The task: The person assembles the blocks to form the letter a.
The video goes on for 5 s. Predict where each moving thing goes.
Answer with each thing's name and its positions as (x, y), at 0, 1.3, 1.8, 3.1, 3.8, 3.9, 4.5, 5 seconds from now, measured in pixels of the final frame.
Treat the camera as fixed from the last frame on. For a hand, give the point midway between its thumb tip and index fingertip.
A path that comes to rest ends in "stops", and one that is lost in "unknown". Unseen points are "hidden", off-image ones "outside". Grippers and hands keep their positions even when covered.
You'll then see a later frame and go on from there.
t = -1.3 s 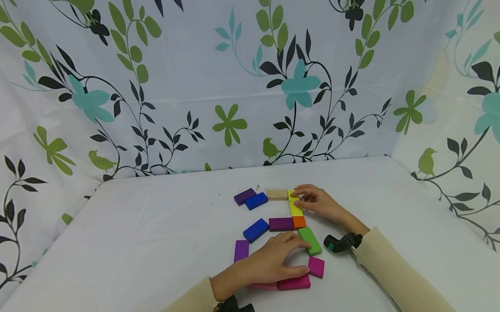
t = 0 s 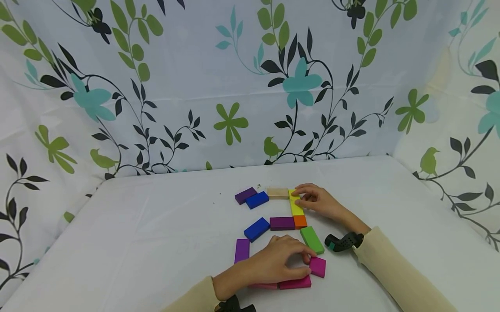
left hand: (308, 263) (272, 218) (258, 209) (240, 197) (239, 197) stops

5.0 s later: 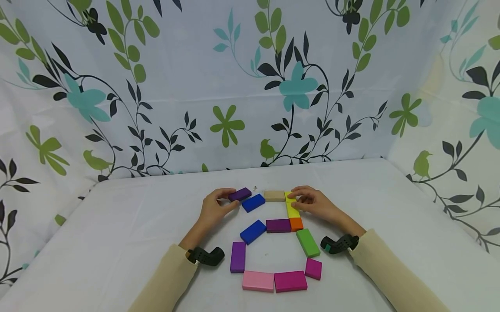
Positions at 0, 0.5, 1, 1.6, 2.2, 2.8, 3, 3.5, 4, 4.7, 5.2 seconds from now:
dark purple rectangular block: (240, 194) (241, 193) (244, 196) (250, 200) (258, 204) (268, 207) (272, 209) (284, 217) (298, 228) (315, 250) (324, 261)
left hand: (233, 196) (233, 195) (236, 198) (242, 202) (250, 206) (260, 210) (263, 211) (275, 218) (288, 229) (303, 248) (313, 258)

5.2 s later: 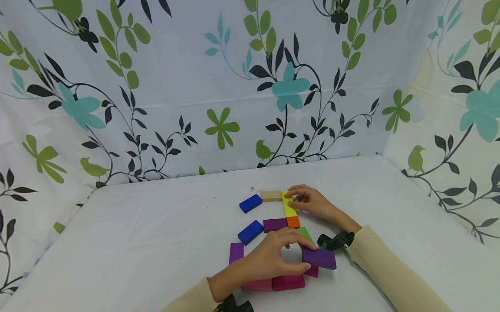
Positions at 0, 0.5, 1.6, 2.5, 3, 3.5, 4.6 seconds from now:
dark purple rectangular block: (319, 258) (329, 266) (337, 276) stops
left hand: (308, 256) (318, 263) (327, 272) (325, 273) (323, 273) (312, 259) (266, 216)

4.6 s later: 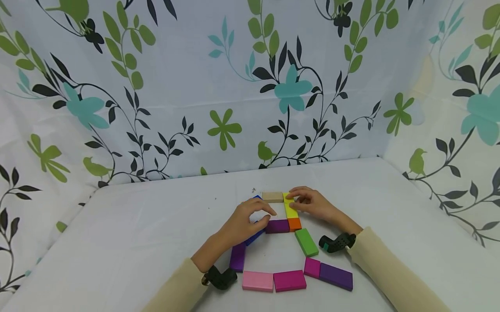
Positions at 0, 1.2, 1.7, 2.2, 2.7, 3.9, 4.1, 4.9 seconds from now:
left hand: (268, 217) (243, 206) (244, 207) (243, 206) (236, 211) (232, 247) (233, 252) unknown

